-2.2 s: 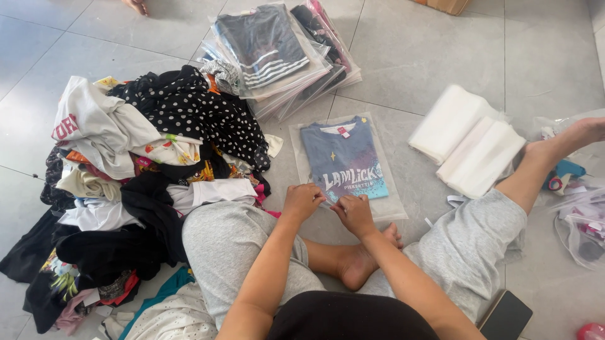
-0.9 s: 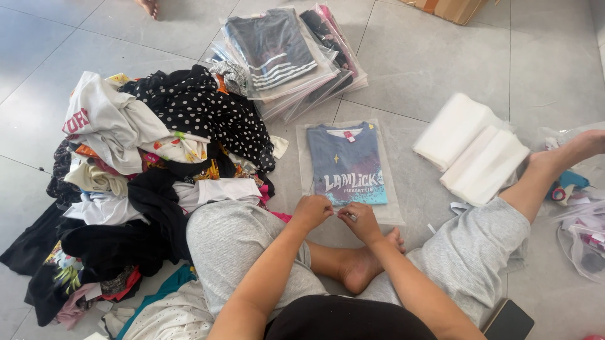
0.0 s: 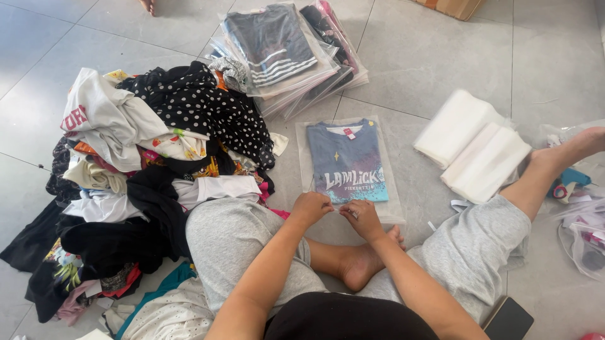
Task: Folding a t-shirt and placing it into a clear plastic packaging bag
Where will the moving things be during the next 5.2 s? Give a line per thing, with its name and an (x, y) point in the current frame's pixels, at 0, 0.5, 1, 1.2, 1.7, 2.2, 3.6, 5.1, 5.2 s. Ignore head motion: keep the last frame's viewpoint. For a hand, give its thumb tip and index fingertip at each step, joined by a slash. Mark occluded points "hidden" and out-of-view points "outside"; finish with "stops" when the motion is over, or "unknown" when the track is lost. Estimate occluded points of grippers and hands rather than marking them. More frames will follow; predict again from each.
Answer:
right hand: (340, 211)/(340, 211) (340, 211)/(340, 212) (339, 211)/(341, 210) (339, 211)/(340, 211) (341, 207)/(342, 208) (339, 209)/(340, 210) (343, 211)/(344, 212) (351, 208)/(352, 209) (350, 209)/(351, 209)

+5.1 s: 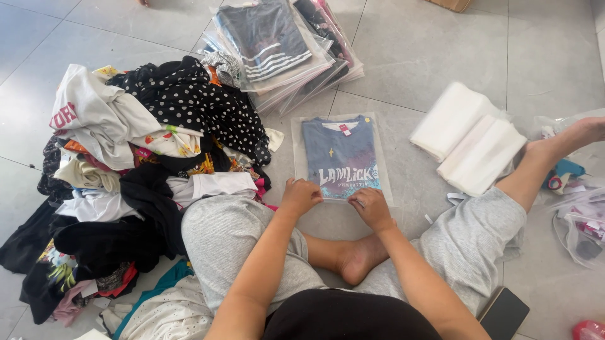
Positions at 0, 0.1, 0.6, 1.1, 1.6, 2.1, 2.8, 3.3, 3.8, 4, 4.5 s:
left hand: (321, 201)/(318, 197) (325, 209)/(321, 198) (335, 205)/(333, 202) (338, 204)/(335, 202) (335, 206)/(331, 202) (341, 204)/(337, 203) (341, 208)/(338, 204) (341, 202)/(337, 202) stops

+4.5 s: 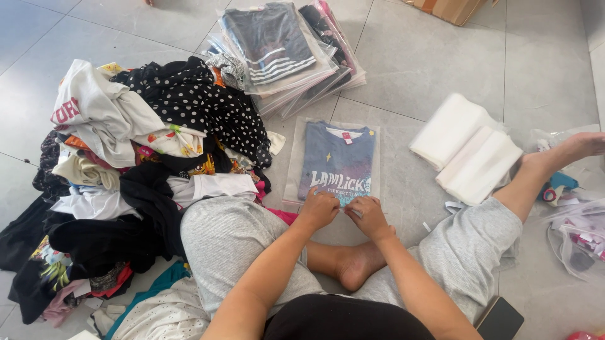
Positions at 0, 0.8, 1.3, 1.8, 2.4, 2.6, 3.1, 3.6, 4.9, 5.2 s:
left hand: (336, 209)/(335, 208) (338, 207)/(335, 207) (333, 204)/(331, 204) (333, 205)/(331, 206) (333, 203)/(331, 203) (333, 203)/(332, 204) (332, 202)/(331, 202) (332, 202)/(330, 202) (325, 196)/(325, 197) (325, 196)/(325, 197)
right hand: (344, 211)/(344, 209) (347, 209)/(349, 209) (354, 207)/(355, 206) (354, 208)/(353, 208) (356, 207)/(358, 206) (357, 205)/(358, 205) (365, 207)/(366, 205) (367, 202)/(367, 203) (375, 199)/(375, 199) (377, 199)/(377, 198)

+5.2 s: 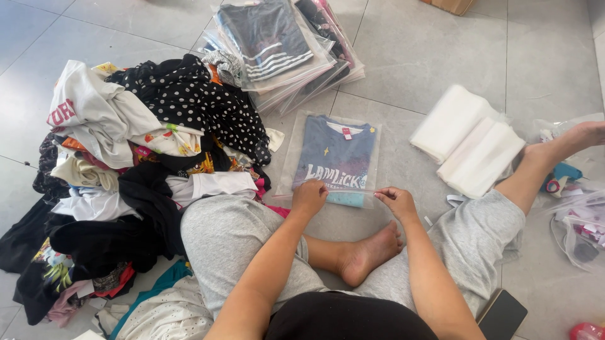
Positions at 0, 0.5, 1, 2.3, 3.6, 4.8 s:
blue printed t-shirt in clear plastic bag: (334, 161) (334, 162) (332, 161) (338, 165) (351, 168) (350, 170)
left hand: (325, 193)/(324, 194) (326, 193)/(325, 193) (326, 193)/(325, 194) (334, 197)/(330, 198) (333, 240)/(324, 236) (338, 194)/(337, 194)
right hand: (377, 195)/(376, 194) (371, 195)/(372, 194) (370, 196)/(371, 199) (379, 200)/(385, 204) (426, 193)/(426, 191) (369, 194)/(370, 199)

